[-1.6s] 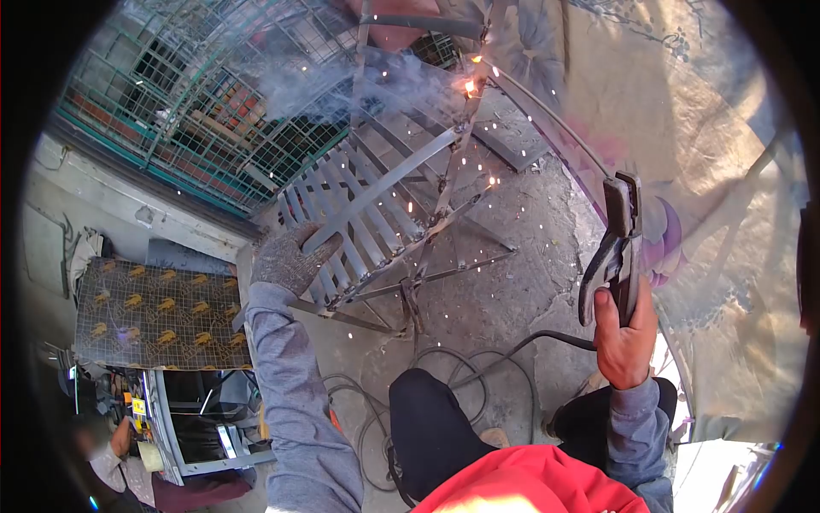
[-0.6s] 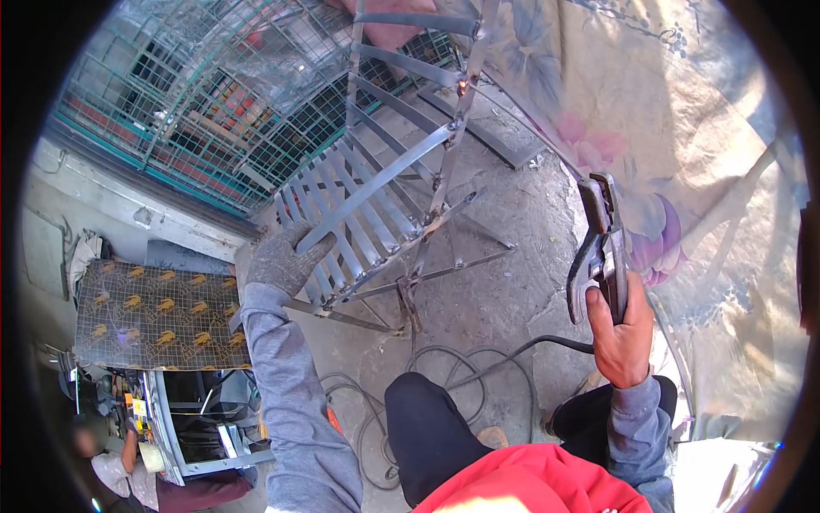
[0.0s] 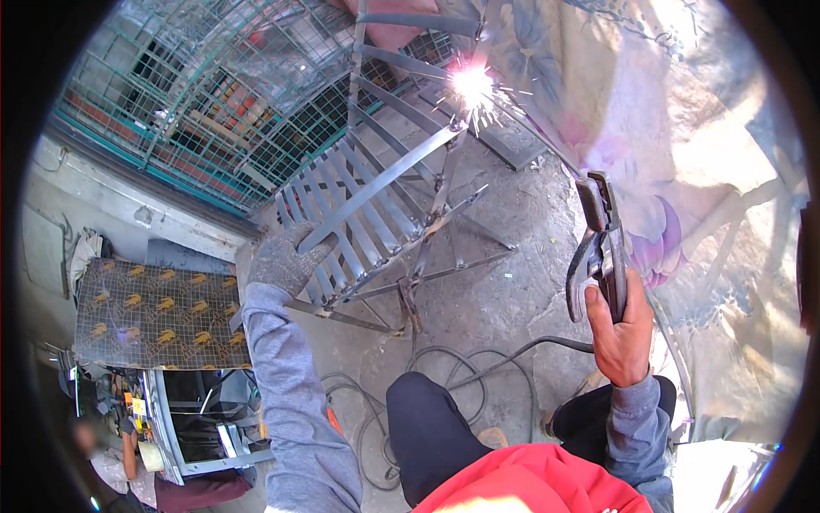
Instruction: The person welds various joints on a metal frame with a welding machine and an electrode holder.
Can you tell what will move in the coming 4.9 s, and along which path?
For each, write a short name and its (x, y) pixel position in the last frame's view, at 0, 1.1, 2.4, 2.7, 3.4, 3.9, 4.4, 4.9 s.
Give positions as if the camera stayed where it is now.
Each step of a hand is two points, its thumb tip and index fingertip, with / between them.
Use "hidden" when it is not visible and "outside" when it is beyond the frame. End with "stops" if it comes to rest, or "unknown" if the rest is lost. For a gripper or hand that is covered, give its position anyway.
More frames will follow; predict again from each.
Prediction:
black electrode holder with welding rod: (602, 246) (632, 218) (610, 211) (608, 211) (613, 208) (606, 208) (604, 206) (617, 201)
right hand: (590, 292)/(604, 276) (610, 264)/(625, 250) (596, 255)/(610, 234) (594, 255)/(609, 236) (596, 251)/(611, 234) (592, 251)/(604, 232) (591, 250)/(604, 233) (599, 243)/(608, 233)

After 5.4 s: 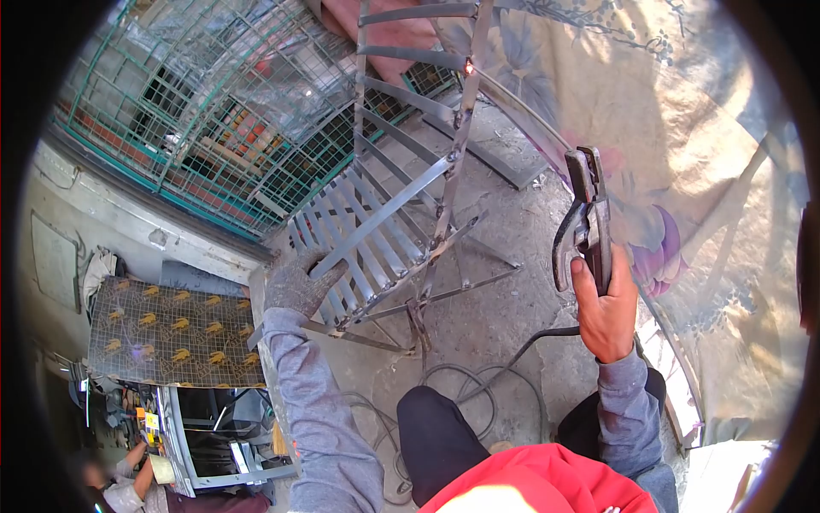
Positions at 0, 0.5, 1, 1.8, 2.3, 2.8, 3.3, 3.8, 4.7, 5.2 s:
black electrode holder with welding rod: (589, 221) (586, 219) (593, 218) (586, 216) (596, 214) (589, 211) (584, 210) (594, 208) (582, 207) (582, 204)

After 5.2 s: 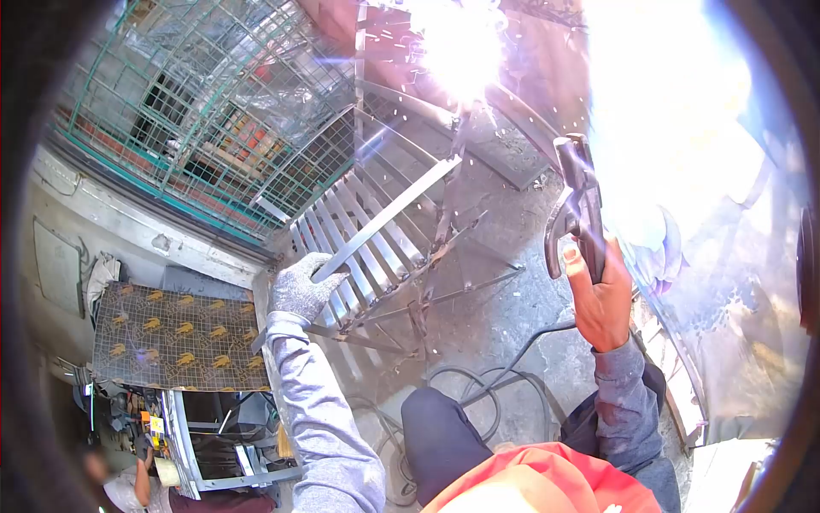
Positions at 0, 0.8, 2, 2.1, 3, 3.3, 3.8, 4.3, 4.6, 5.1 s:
black electrode holder with welding rod: (580, 206) (582, 203) (609, 142) (606, 140) (596, 152) (595, 152) (594, 148) (602, 145) (596, 144) (592, 144)
right hand: (570, 250)/(583, 236) (570, 246)/(584, 232) (599, 188)/(609, 177) (597, 188)/(608, 174) (594, 196)/(607, 181) (593, 196)/(605, 177) (593, 194)/(603, 176) (595, 192)/(607, 178) (592, 190)/(604, 176) (589, 191)/(600, 171)

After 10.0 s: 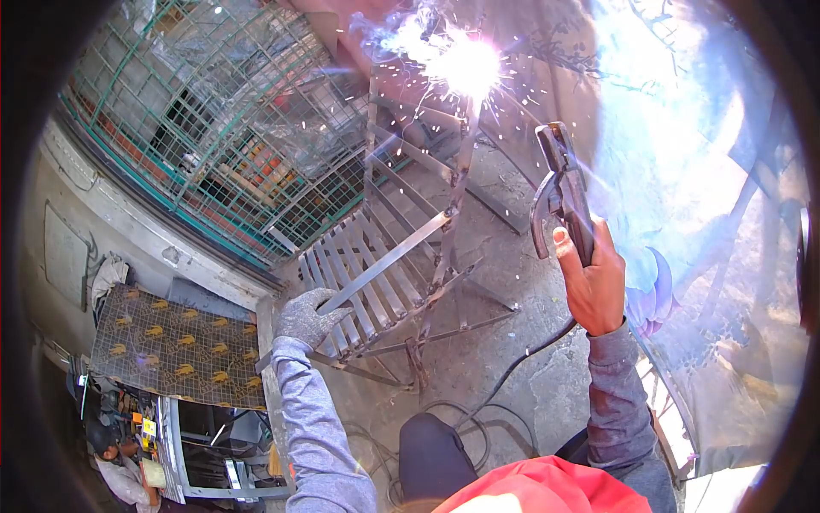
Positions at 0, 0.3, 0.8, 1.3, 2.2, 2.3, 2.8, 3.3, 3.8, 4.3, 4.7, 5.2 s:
black electrode holder with welding rod: (564, 191) (570, 190) (564, 189) (562, 188) (563, 185) (561, 185) (559, 185) (565, 183) (558, 187) (583, 121) stops
right hand: (559, 235)/(573, 218) (562, 234)/(576, 219) (560, 234)/(576, 215) (558, 231)/(573, 214) (558, 228)/(574, 209) (557, 228)/(573, 208) (557, 228)/(571, 208) (559, 226)/(575, 209) (556, 229)/(570, 210) (570, 166)/(579, 160) (575, 160)/(585, 149) (580, 165)/(587, 156)

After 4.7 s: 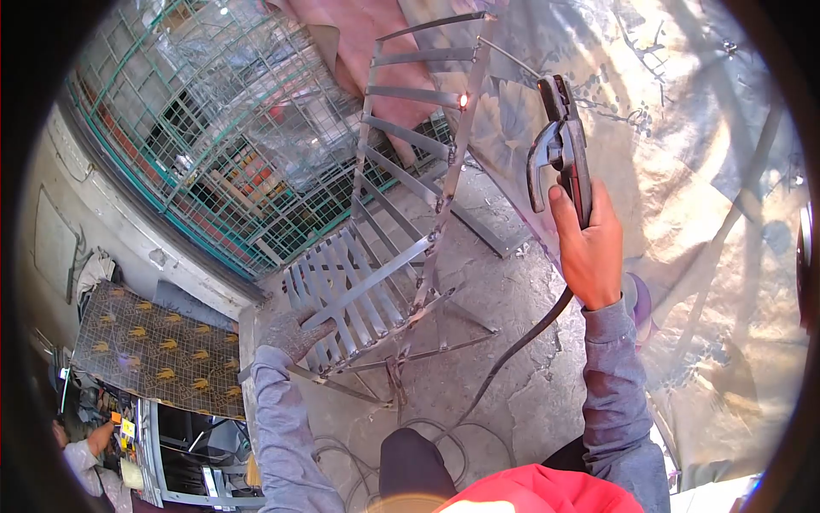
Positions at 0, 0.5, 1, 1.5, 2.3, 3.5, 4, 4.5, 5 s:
black electrode holder with welding rod: (564, 149) (565, 153) (563, 153) (563, 154) (590, 154) (567, 153) (590, 171) (566, 153) (562, 150)
right hand: (556, 192)/(567, 181) (561, 197)/(569, 188) (562, 200)/(570, 187) (561, 199)/(571, 191) (583, 188)/(573, 200) (561, 195)/(562, 200) (601, 184)/(581, 186) (555, 195)/(557, 199) (554, 194)/(558, 198)

